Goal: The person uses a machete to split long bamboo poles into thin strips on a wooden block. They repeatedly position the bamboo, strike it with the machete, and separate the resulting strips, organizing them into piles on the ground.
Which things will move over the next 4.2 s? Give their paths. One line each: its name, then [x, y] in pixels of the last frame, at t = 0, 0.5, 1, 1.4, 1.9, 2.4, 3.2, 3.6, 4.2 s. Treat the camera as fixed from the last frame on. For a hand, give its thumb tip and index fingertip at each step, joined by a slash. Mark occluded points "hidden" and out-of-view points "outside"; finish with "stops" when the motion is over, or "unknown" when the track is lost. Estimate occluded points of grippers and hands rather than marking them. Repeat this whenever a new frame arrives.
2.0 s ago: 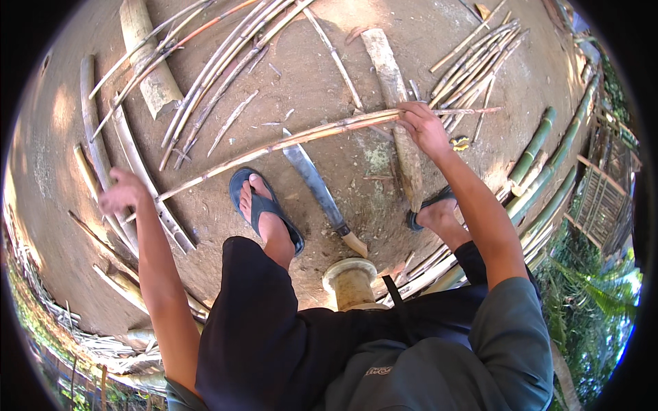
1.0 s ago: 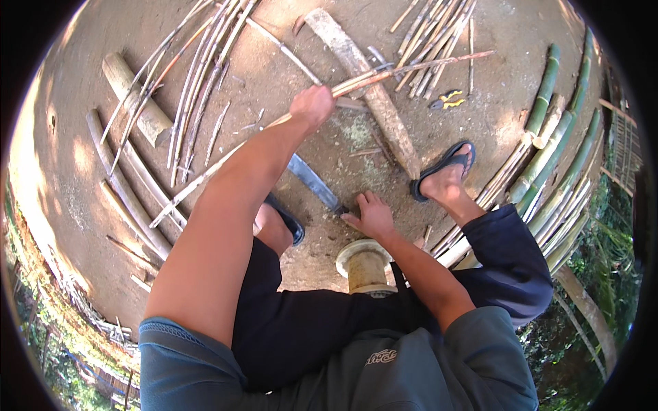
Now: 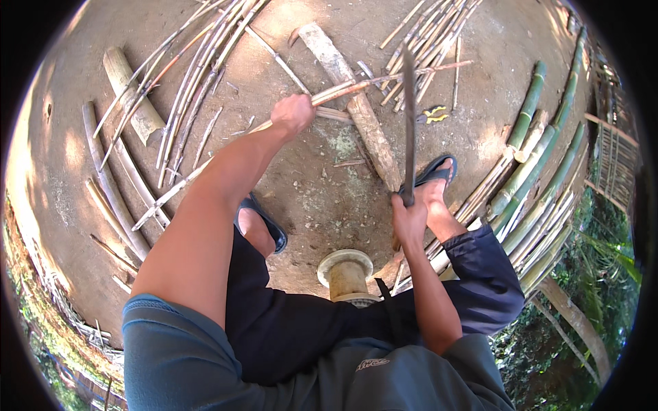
machete with wooden handle: [409, 139] [371, 110] [521, 125] [365, 113] [335, 121] [325, 113] stops
bunch of thin bamboo sticks: [293, 111] [289, 114] [286, 118] [242, 137] [188, 105] outside [443, 39] hidden hidden
shorter thin bamboo stick: hidden hidden hidden hidden hidden hidden hidden [448, 42] [487, 77]
left hand: [314, 106]/[304, 108] [314, 108]/[306, 110] [310, 110]/[306, 113] [306, 106]/[304, 107] [271, 92]/[267, 96] [330, 91]/[346, 83] [347, 259]/[367, 209] [203, 156]/[199, 149] [181, 101]/[176, 100]
right hand: [397, 198]/[399, 209] [366, 148]/[373, 152] [414, 116]/[414, 116] [355, 150]/[362, 152] [348, 139]/[378, 122] [340, 113]/[339, 127] [416, 74]/[413, 84] [429, 79]/[428, 88] [428, 126]/[418, 135]

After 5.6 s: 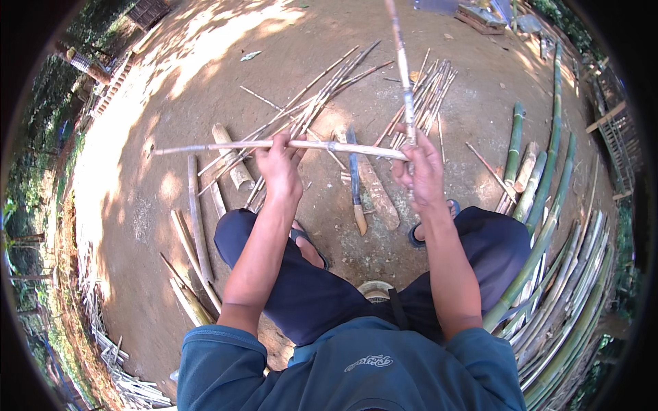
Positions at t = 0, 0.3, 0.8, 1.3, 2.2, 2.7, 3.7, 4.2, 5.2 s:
shorter thin bamboo stick: [407, 92] [468, 91] [595, 137] [480, 80] [262, 106] [275, 145] [276, 122] [292, 133] [304, 144]
long thin bamboo stick: [288, 144] [340, 153] [433, 140] [217, 54] [266, 125] [288, 125] [293, 140] [319, 147] [328, 153]
left hand: [273, 136]/[273, 138] [220, 157]/[197, 176] [238, 170]/[227, 176] [208, 50]/[239, 63] [217, 112]/[240, 105] [177, 140]/[196, 131] [171, 129]/[179, 114] [181, 128]/[189, 112] [175, 137]/[180, 127]
right hand: [404, 145]/[394, 129] [472, 140]/[451, 120] [583, 143]/[576, 125] [475, 129]/[467, 118] [417, 191]/[412, 183] [434, 203]/[437, 194] [464, 191]/[467, 183] [450, 189]/[456, 183] [449, 193]/[466, 187]

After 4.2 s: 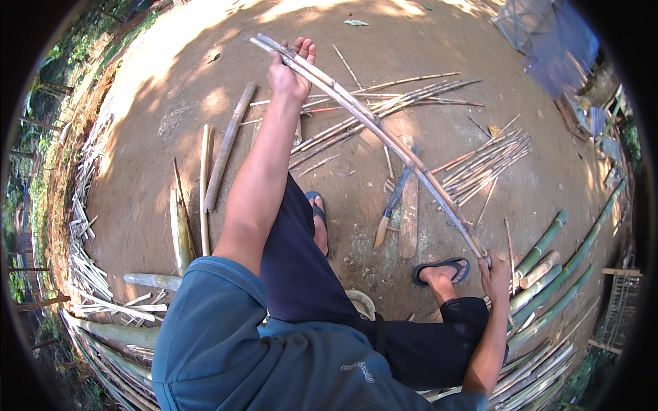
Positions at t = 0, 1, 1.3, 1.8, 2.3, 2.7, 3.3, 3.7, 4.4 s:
machete with wooden handle: [395, 197] [395, 197] [395, 197] [395, 197] [395, 197] [394, 188] [417, 196] [409, 191] [442, 193]
shorter thin bamboo stick: [378, 125] [384, 143] [383, 152] [375, 177] [342, 149] [382, 117] [397, 119] [385, 109] [407, 120]
long thin bamboo stick: [396, 154] [402, 166] [402, 176] [405, 197] [394, 150] [409, 110] [425, 115] [411, 99] [436, 119]
wooden log block: [409, 200] [409, 200] [409, 200] [409, 200] [409, 200] [409, 200] [409, 200] [413, 195] [414, 185]
left hand: [267, 55]/[284, 44] [256, 60]/[267, 53] [244, 68]/[257, 59] [241, 73]/[230, 73] [390, 158]/[374, 147] [375, 127]/[355, 125] [391, 129]/[371, 124] [392, 118]/[368, 116] [391, 132]/[374, 126]
right hand: [479, 259]/[485, 255] [476, 261]/[491, 263] [476, 263]/[487, 263] [471, 242]/[475, 244] [409, 159]/[412, 148] [372, 233]/[385, 231] [402, 212]/[397, 225] [393, 217]/[397, 225] [437, 197]/[432, 200]

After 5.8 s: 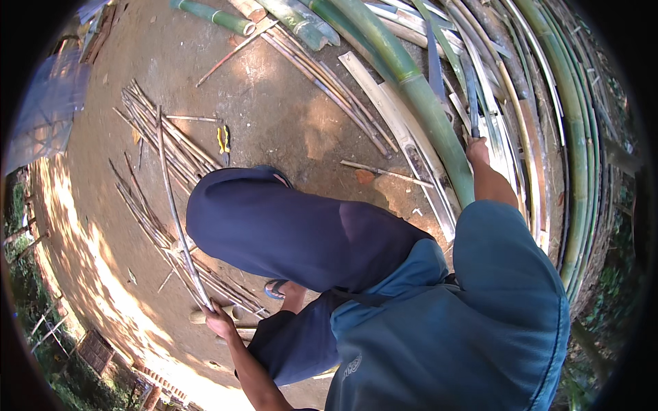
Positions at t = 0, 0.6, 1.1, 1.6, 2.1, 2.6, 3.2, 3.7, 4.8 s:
machete with wooden handle: [473, 103] [462, 84] [462, 84] hidden hidden hidden hidden hidden hidden
shorter thin bamboo stick: [195, 277] [214, 286] [232, 292] [235, 275] [252, 285] [252, 286] [254, 284] stops
long thin bamboo stick: [179, 231] [200, 258] [216, 271] [216, 258] [231, 261] [231, 259] [232, 256] stops
hand saw with wooden handle: hidden hidden hidden [478, 66] [161, 248] [204, 256] [214, 259] [216, 256] [227, 249]
left hand: [210, 303]/[210, 310] [223, 303]/[222, 313] [232, 294]/[231, 304] [231, 276]/[232, 283] [234, 264]/[233, 271] [234, 269]/[236, 270] [236, 271]/[240, 270] stops
right hand: [464, 133]/[476, 138] [438, 108]/[438, 110] [451, 101]/[451, 97] [472, 68]/[471, 79] [185, 269]/[181, 255] [224, 259]/[223, 255] [233, 263]/[233, 259] [235, 262]/[237, 257] [245, 256]/[247, 252]

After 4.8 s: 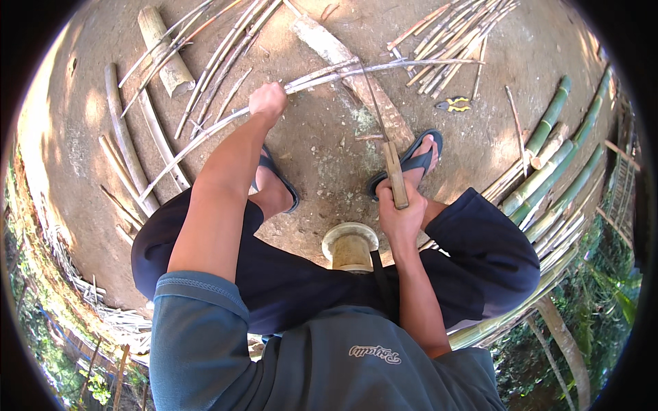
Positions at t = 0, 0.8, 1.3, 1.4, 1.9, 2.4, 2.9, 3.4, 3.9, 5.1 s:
shorter thin bamboo stick: [243, 111] [250, 103] [198, 79] stops
long thin bamboo stick: [298, 88] [306, 84] [290, 72] [292, 72] [325, 74] [331, 76] [315, 85] [294, 86] [312, 68] [325, 66]
hand saw with wooden handle: [388, 144] [388, 125] [404, 124] [402, 122] [406, 113] [408, 103] [407, 104] [394, 108] [395, 110] [400, 103]
left hand: [279, 93]/[276, 96] [303, 90]/[289, 83] [255, 43]/[240, 33] [313, 61]/[298, 52] [356, 77]/[334, 78] [369, 75]/[351, 75] [355, 81]/[339, 80] [334, 80]/[324, 75] [350, 53]/[333, 67] [350, 48]/[342, 64]
right hand: [387, 182]/[390, 184] [386, 162]/[388, 164] [405, 162]/[404, 164] [404, 163]/[403, 167] [408, 153]/[409, 155] [408, 140]/[408, 140] [404, 142]/[407, 140] [396, 148]/[396, 149] [397, 146]/[398, 148] [400, 141]/[402, 145]

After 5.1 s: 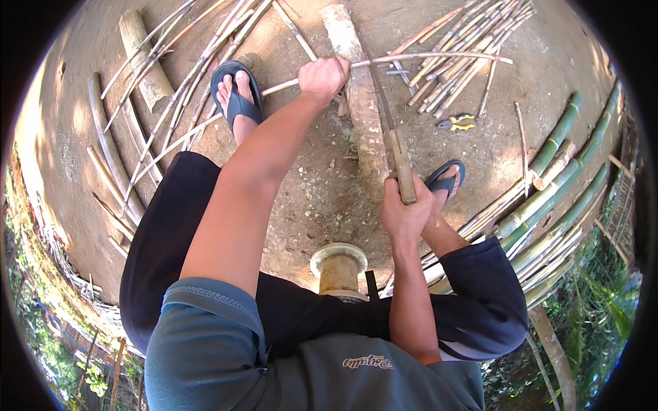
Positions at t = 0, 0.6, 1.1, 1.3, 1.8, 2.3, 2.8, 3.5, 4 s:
hand saw with wooden handle: [394, 132] [392, 139] [388, 136] [387, 135] [387, 143] [385, 131] [384, 116] [388, 173] [393, 160]
right hand: [391, 177]/[394, 181] [389, 185]/[392, 191] [383, 178]/[386, 181] [382, 180]/[386, 182] [384, 181]/[387, 185] [384, 170]/[387, 173] [382, 161]/[383, 164] [384, 196]/[385, 197] [384, 205]/[386, 205]

